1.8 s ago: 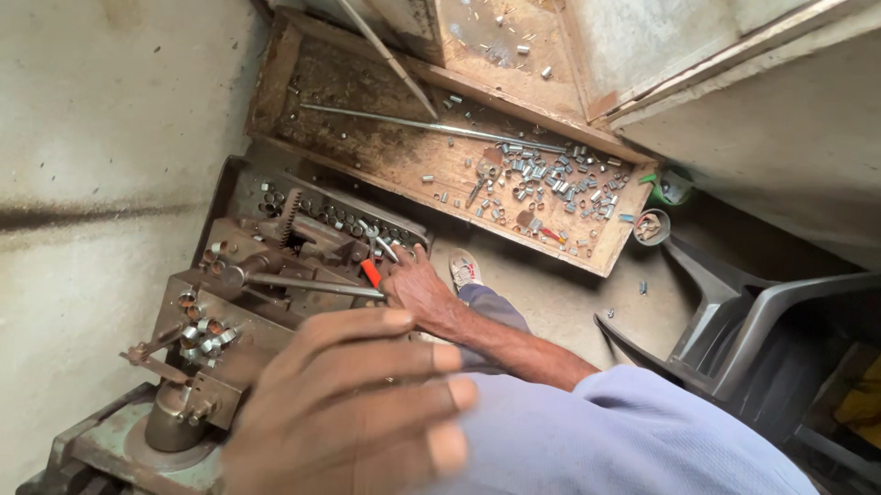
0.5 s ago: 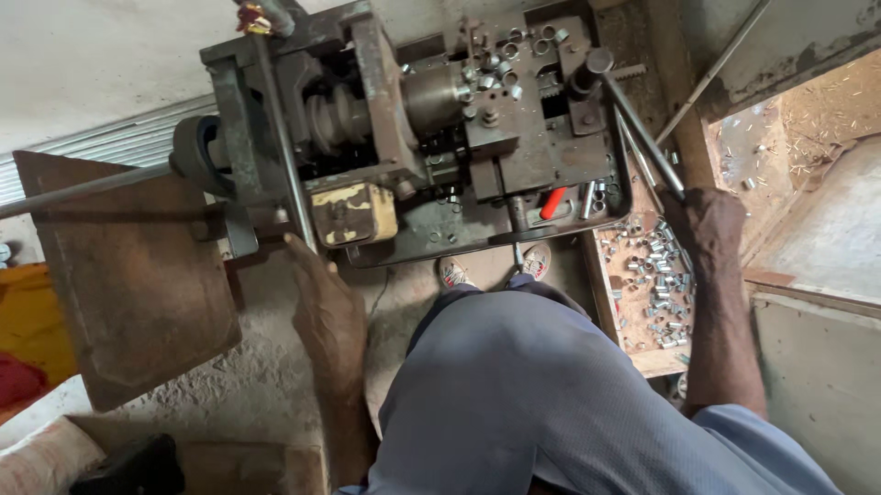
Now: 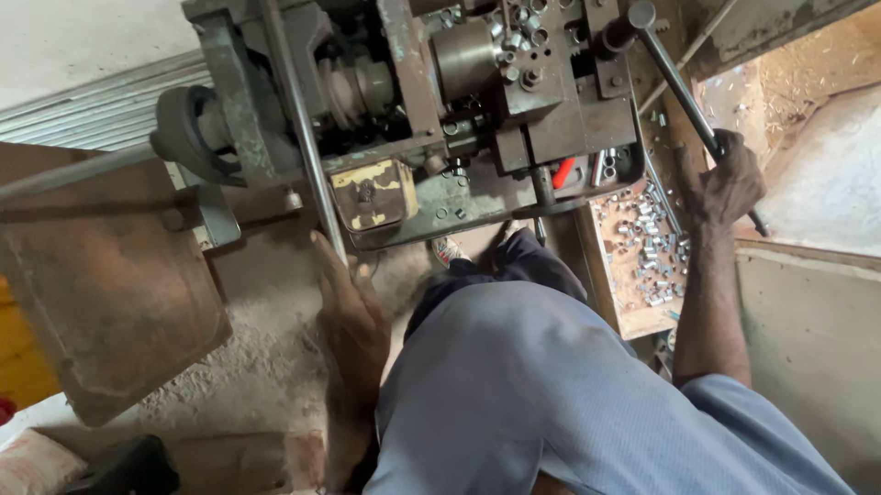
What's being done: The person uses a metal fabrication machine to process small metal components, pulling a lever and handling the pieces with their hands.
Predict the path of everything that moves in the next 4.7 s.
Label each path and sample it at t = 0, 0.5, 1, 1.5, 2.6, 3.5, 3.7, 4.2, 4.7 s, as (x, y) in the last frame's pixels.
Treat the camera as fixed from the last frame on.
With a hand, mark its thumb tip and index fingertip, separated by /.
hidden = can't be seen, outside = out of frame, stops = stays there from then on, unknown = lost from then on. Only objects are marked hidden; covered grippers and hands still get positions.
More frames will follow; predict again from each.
long steel lever with red and yellow ornament: (306, 138) (332, 163) (345, 182) (358, 189) (359, 190) (349, 190) (341, 205) (350, 200) (330, 188)
bunch of small metal rings: (520, 30) (520, 30) (526, 63) (533, 64) (580, 24) (582, 15) hidden hidden hidden
left hand: (360, 272)/(310, 236) (374, 270)/(336, 245) (392, 273)/(353, 253) (404, 274)/(369, 256) (403, 273)/(371, 258) (396, 280)/(367, 269) (389, 295)/(361, 284) (393, 276)/(358, 267) (389, 279)/(358, 268)
right hand: (684, 147)/(713, 146) (584, 89)/(606, 25) (556, 85)/(532, 25) (520, 75)/(512, 57) (521, 55)/(508, 50) (560, 31)/(557, 24) outside (559, 50)/(568, 23) (550, 56)/(561, 33)

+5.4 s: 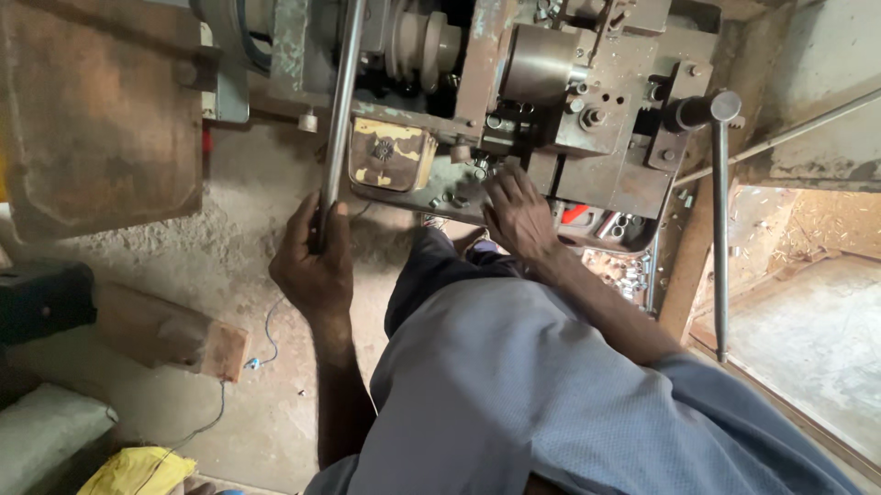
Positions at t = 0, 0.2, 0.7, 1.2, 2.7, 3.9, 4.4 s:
long steel lever with red and yellow ornament: (341, 107) (341, 108) (340, 93) (346, 85) (289, 74) (279, 87) (265, 79)
round metal handwheel: (525, 254) (525, 254) (525, 254) hidden (546, 248) (525, 260) (528, 261)
steel cross slide with bolted tool block: (592, 118) (592, 118) (592, 118) (592, 118) (602, 133) (553, 149) (557, 149)
left hand: (339, 208)/(316, 195) (337, 212)/(313, 196) (337, 216)/(318, 185) (332, 227)/(316, 173) (253, 204)/(237, 177) (137, 225)/(181, 216) (116, 212)/(141, 198)
right hand: (488, 207)/(490, 185) (486, 174)/(487, 142) (494, 160)/(495, 134) (500, 131)/(492, 100) (525, 294)/(545, 290) (496, 278)/(493, 274) (498, 275)/(493, 258)

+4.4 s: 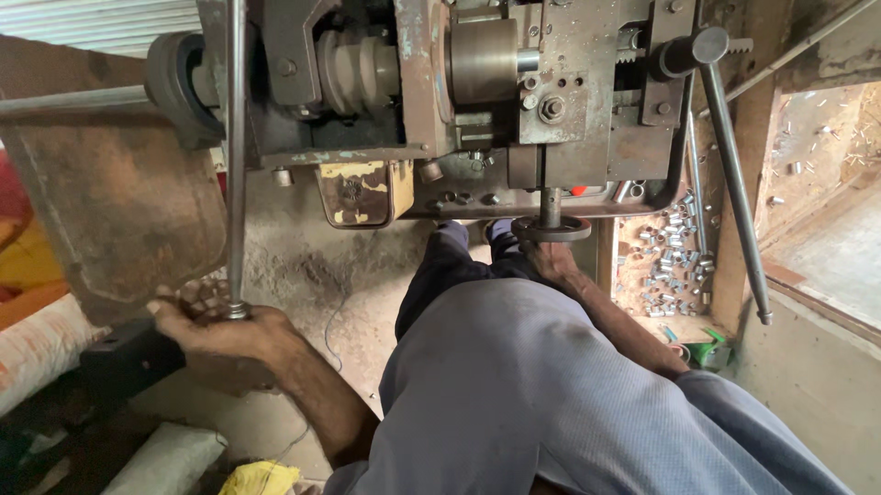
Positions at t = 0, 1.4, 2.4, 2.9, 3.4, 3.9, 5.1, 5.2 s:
long steel lever with red and yellow ornament: (237, 144) (221, 125) (220, 127) (220, 122) (221, 121) (219, 120) (227, 132) (224, 134)
round metal handwheel: (551, 228) (559, 214) (555, 199) (558, 203) (557, 211) stops
steel cross slide with bolted tool block: (552, 110) (571, 140) (567, 124) (569, 127) (568, 137) (571, 141) (575, 131) (572, 130)
left hand: (153, 308)/(170, 287) (114, 263)/(93, 280) (145, 258)/(104, 264) (145, 267)/(104, 261) (170, 238)/(110, 254) (179, 234)/(111, 254) (155, 270)/(108, 268) (143, 280)/(109, 270)
right hand: (526, 244)/(517, 229) (579, 246)/(574, 243) (574, 225)/(555, 244) (619, 223)/(581, 253) (622, 224)/(588, 259) (626, 228)/(598, 262) (551, 256)/(548, 264) (528, 252)/(531, 264)

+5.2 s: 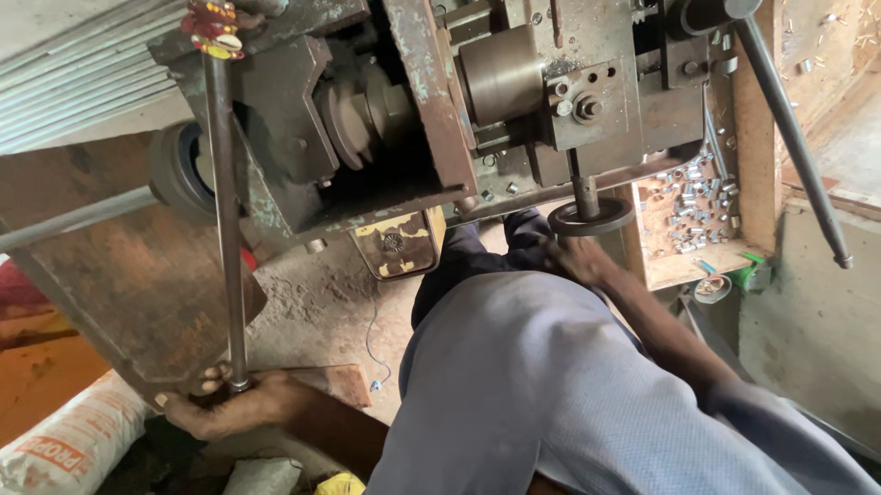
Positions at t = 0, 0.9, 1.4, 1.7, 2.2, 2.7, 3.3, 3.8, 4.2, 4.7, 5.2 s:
long steel lever with red and yellow ornament: (229, 217) (251, 224) (225, 229) (229, 221) (230, 220) (231, 218) (229, 215) (247, 223) (234, 217) stops
left hand: (206, 395)/(171, 394) (229, 375)/(196, 396) (197, 375)/(159, 409) (157, 401)/(181, 383) (159, 398)/(191, 390) (187, 403)/(172, 400) (173, 395)/(178, 384) (230, 376)/(197, 398) (206, 365)/(165, 401) (199, 376)/(155, 401) (193, 386)/(162, 394)
right hand: (560, 244)/(563, 252) (569, 227)/(562, 214) (582, 231)/(580, 223) (627, 211)/(602, 220) (657, 199)/(628, 237) (643, 200)/(614, 230) (566, 246)/(564, 259) (554, 234)/(551, 224) (568, 244)/(559, 245) (582, 238)/(573, 243) (661, 194)/(627, 231)

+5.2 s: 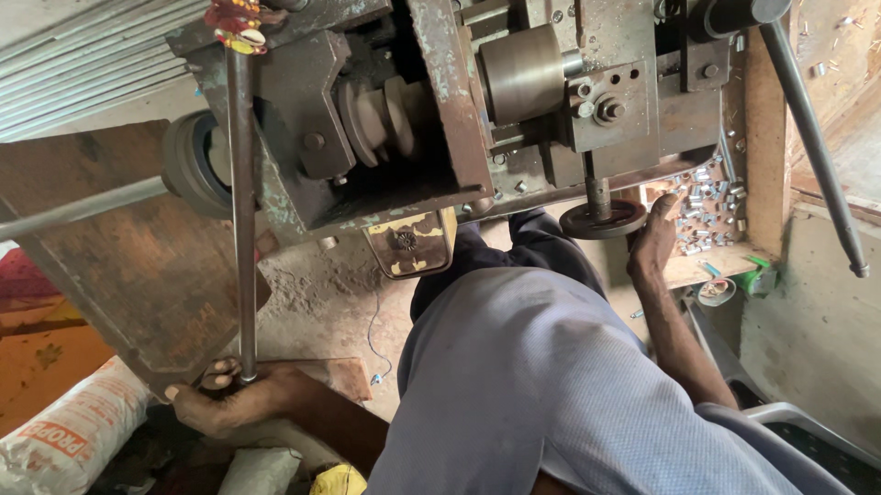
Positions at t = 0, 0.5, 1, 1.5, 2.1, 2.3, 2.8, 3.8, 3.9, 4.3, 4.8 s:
left hand: (204, 382)/(173, 389) (207, 378)/(173, 389) (224, 366)/(179, 392) (197, 386)/(192, 382) (180, 404)/(193, 375) (177, 403)/(204, 379) (213, 376)/(177, 394) (240, 369)/(205, 397) (231, 368)/(193, 395) (180, 398)/(183, 386) (216, 367)/(172, 396)
right hand: (674, 200)/(636, 235) (628, 217)/(608, 236) (596, 247)/(589, 259) (563, 238)/(569, 242) (654, 211)/(618, 227) (674, 202)/(626, 218) (680, 196)/(621, 212) (593, 224)/(583, 222) (587, 225)/(585, 226) (607, 230)/(598, 218) (663, 209)/(621, 214)

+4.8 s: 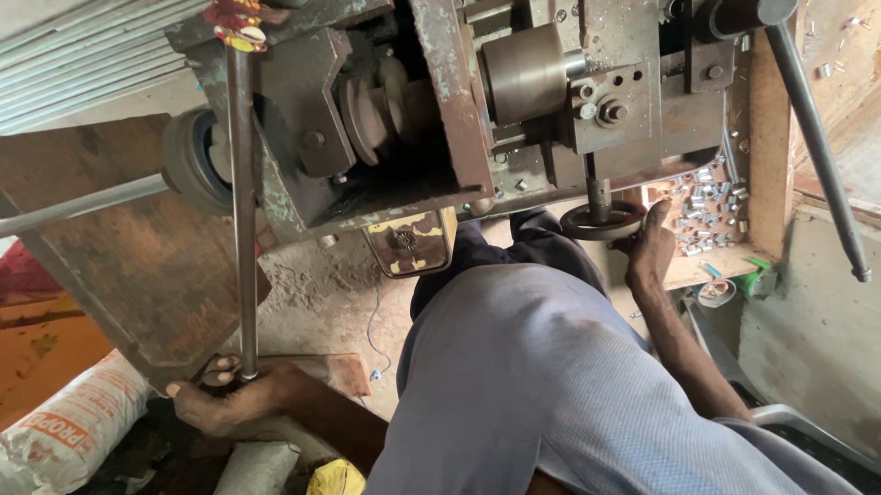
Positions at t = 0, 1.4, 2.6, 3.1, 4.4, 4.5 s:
left hand: (215, 360)/(170, 389) (222, 350)/(180, 384) (183, 399)/(190, 379) (174, 396)/(216, 375) (222, 355)/(173, 390) (208, 366)/(177, 384)
right hand: (667, 207)/(624, 211) (567, 228)/(566, 234) (558, 239)/(560, 247) (585, 243)/(580, 243) (679, 205)/(642, 238) (678, 204)/(641, 237)

